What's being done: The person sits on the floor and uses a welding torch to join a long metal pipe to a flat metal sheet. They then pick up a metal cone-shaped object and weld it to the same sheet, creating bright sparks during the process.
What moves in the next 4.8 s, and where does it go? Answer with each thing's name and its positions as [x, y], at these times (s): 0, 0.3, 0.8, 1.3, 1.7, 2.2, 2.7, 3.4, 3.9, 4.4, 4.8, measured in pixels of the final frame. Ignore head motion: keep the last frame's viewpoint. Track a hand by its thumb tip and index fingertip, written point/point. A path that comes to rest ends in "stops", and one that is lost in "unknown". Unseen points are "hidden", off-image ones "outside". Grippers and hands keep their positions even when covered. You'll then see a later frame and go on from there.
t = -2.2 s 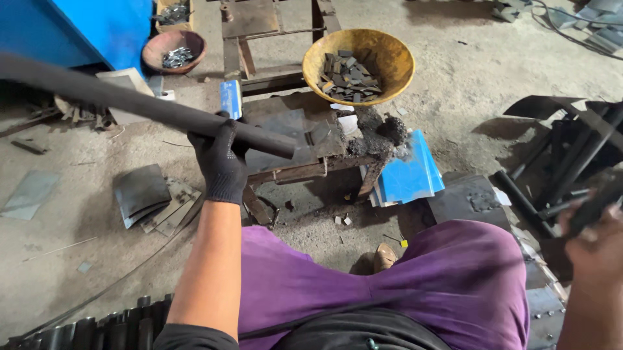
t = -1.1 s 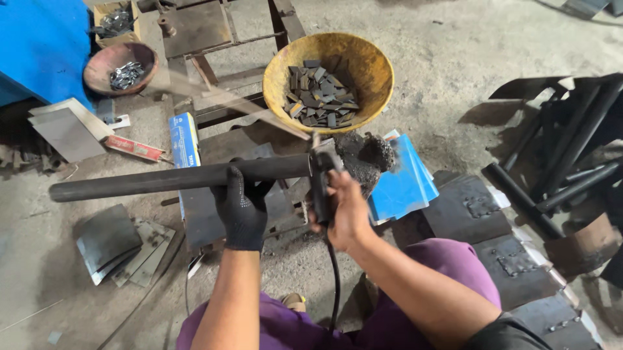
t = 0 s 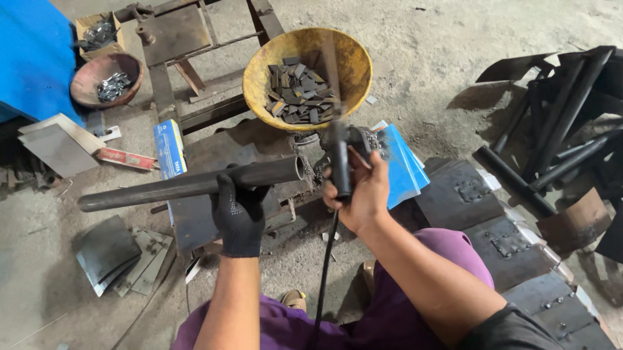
long metal pipe: [193, 185] [192, 187] [182, 183] [127, 164] [138, 159] [146, 158] [143, 150] [146, 157] stops
welding electrode holder with rod: [340, 160] [334, 167] [351, 147] [422, 127] [406, 156] [410, 154] [406, 156] [408, 157] stops
left hand: [222, 178]/[229, 169] [220, 179]/[226, 170] [226, 176]/[224, 168] [222, 157]/[181, 158] [244, 159]/[199, 161] [251, 158]/[203, 159] [257, 157]/[211, 154] stops
right hand: [370, 152]/[331, 154] [364, 155]/[329, 161] [375, 140]/[346, 139] [404, 154]/[418, 114] [392, 180]/[406, 139] [392, 174]/[407, 140] [389, 180]/[402, 142] [391, 179]/[404, 142] [396, 178]/[410, 138] stops

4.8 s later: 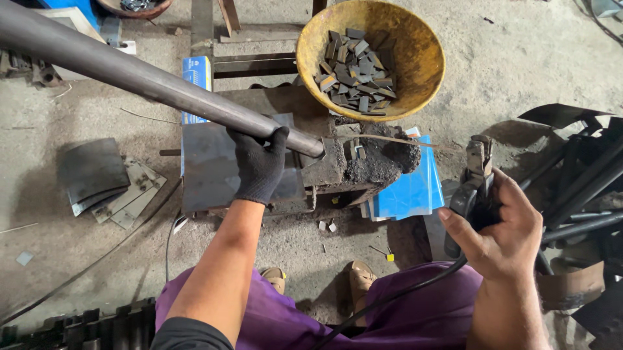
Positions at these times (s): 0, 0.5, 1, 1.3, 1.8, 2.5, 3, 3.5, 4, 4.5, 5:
long metal pipe: [167, 89] [170, 90] [170, 89] [170, 88] [173, 93] [173, 92] [176, 94] [178, 93] [176, 95] [178, 95] [182, 87]
welding electrode holder with rod: [471, 192] [458, 204] [444, 207] [444, 206] [444, 208] [446, 207] [450, 206] [447, 203] [448, 204] [446, 205] [480, 202]
left hand: [284, 130]/[235, 112] [285, 130]/[234, 113] [285, 130]/[234, 114] [287, 130]/[247, 112] [287, 131]/[244, 111] [287, 130]/[249, 111] [286, 129]/[246, 112] [287, 128]/[249, 109] [287, 130]/[244, 113] [287, 130]/[244, 113] [292, 126]/[247, 107]
right hand: [443, 212]/[472, 171] [429, 225]/[470, 176] [414, 228]/[457, 175] [415, 231]/[454, 177] [417, 228]/[448, 180] [418, 227]/[458, 171] [423, 226]/[465, 171] [420, 226]/[458, 168] [423, 224]/[462, 168] [421, 226]/[453, 170] [435, 217]/[474, 172]

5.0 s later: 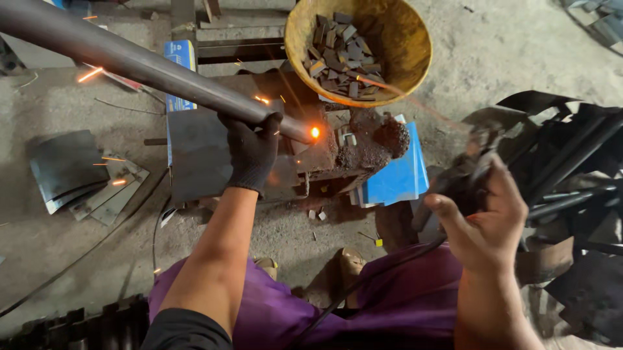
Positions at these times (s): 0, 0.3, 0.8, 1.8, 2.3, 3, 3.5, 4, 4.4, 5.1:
long metal pipe: [161, 73] [178, 65] [204, 62] [216, 66] [218, 69] [208, 79] [281, 66] [173, 68] [89, 94] [96, 96]
welding electrode holder with rod: [465, 183] [401, 225] [352, 253] [340, 240] [345, 235] [464, 211] [417, 188] [376, 203] [349, 205] [342, 201]
flat metal sheet blade: [228, 156] [228, 156] [228, 156] [228, 156] [228, 156] [216, 150] [173, 99] [254, 67] [259, 72] [248, 80]
left hand: [278, 116]/[230, 96] [277, 111]/[236, 91] [266, 85]/[225, 68] [260, 84]/[225, 63] [261, 84]/[221, 63] [255, 78]/[212, 70] [294, 94]/[276, 78] [231, 84]/[204, 71] [196, 99]/[172, 93] [194, 94]/[169, 87]
right hand: [426, 198]/[459, 156] [374, 245]/[401, 199] [333, 273]/[349, 221] [325, 255]/[335, 209] [329, 251]/[340, 206] [422, 231]/[459, 189] [388, 195]/[421, 161] [355, 214]/[378, 178] [328, 216]/[349, 175] [324, 211]/[339, 173]

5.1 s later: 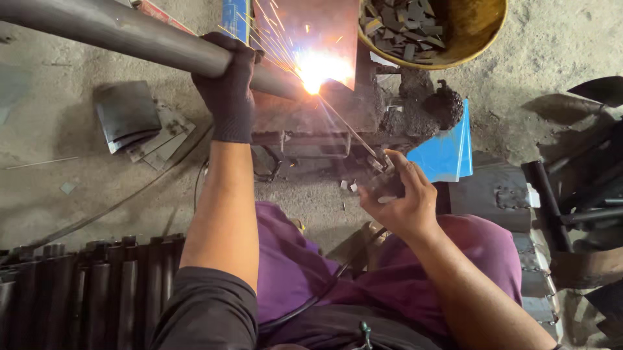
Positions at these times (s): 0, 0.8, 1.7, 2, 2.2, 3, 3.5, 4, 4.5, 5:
long metal pipe: [161, 43] [163, 44] [179, 41] [179, 42] [176, 42] [220, 76] [372, 156] [334, 213] [331, 216] [324, 199]
welding electrode holder with rod: [386, 180] [385, 177] [386, 176] [385, 174] [476, 173] [523, 280] [532, 288] [545, 298] stops
flat metal sheet blade: [307, 39] [307, 39] [314, 42] [314, 44] [318, 47] [411, 142] [349, 209] [320, 178] [321, 182] [316, 182]
left hand: [250, 49]/[228, 40] [251, 48]/[232, 41] [262, 50]/[238, 38] [264, 55]/[247, 45] [265, 58]/[244, 48] [312, 119]/[290, 110] [357, 180]/[361, 160] [334, 203]/[337, 207] [331, 207]/[336, 209] [337, 243]/[324, 230]
right hand: [364, 188]/[388, 150] [363, 186]/[388, 147] [365, 184]/[388, 146] [370, 179]/[394, 147] [478, 166]/[486, 139] [522, 275]/[521, 279] [569, 181]/[565, 179] [413, 185]/[418, 170] [410, 177]/[416, 163] [412, 163]/[417, 150]

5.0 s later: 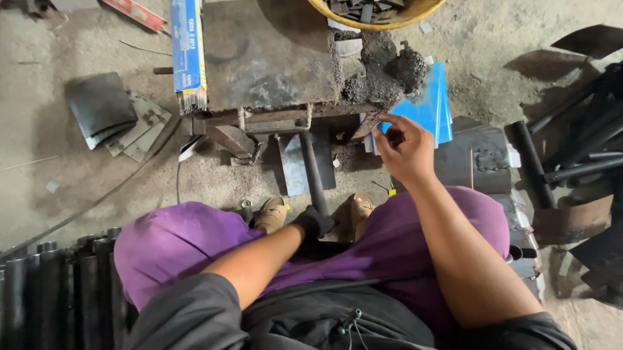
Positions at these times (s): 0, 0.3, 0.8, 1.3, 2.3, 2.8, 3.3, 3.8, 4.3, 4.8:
long metal pipe: [313, 180] [315, 170] [312, 178] [317, 172] [319, 178] [324, 172] [320, 171] [314, 172] [318, 179] [316, 178]
left hand: [328, 222]/[316, 211] [325, 230]/[319, 217] [327, 228]/[323, 219] [326, 220]/[324, 217] [336, 211]/[322, 210] [342, 181]/[336, 189] [334, 185]/[331, 191] [338, 201]/[315, 176] [336, 237]/[345, 224] [332, 243]/[346, 226]
right hand: [377, 134]/[382, 119] [380, 148]/[384, 133] [395, 167]/[401, 154] [385, 159]/[388, 146] [361, 151]/[363, 136] [364, 152]/[364, 138] [365, 152]/[367, 139] [363, 155]/[365, 143] [363, 156]/[367, 143] [365, 158]/[366, 148]

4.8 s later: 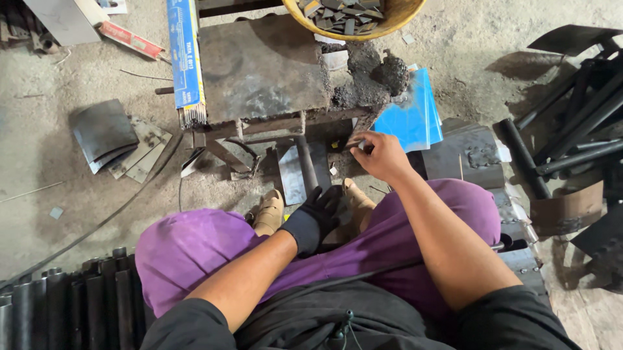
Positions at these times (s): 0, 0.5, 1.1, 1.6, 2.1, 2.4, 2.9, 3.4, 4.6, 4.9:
long metal pipe: [310, 177] [310, 177] [309, 176] [308, 174] [308, 174] [308, 174] [308, 173] [302, 183] [269, 101] [246, 76]
flat metal sheet blade: [304, 170] [304, 169] [303, 169] [302, 169] [302, 168] [302, 168] [299, 161] [285, 171] [383, 210] [387, 258]
left hand: [328, 237]/[341, 220] [331, 244]/[328, 228] [329, 239]/[346, 215] [325, 238]/[344, 210] [270, 171]/[251, 139] [280, 191]/[265, 151] [308, 208]/[320, 178] [305, 196]/[315, 186] [302, 85]/[281, 67] [254, 71]/[243, 14]
right hand: [352, 151]/[352, 141] [356, 152]/[359, 139] [359, 153]/[361, 141] [360, 153]/[362, 142] [371, 150]/[373, 139] [372, 149]/[373, 136] [378, 151]/[381, 139] [386, 160]/[390, 147] [457, 157]/[459, 153] [458, 153]/[461, 150]

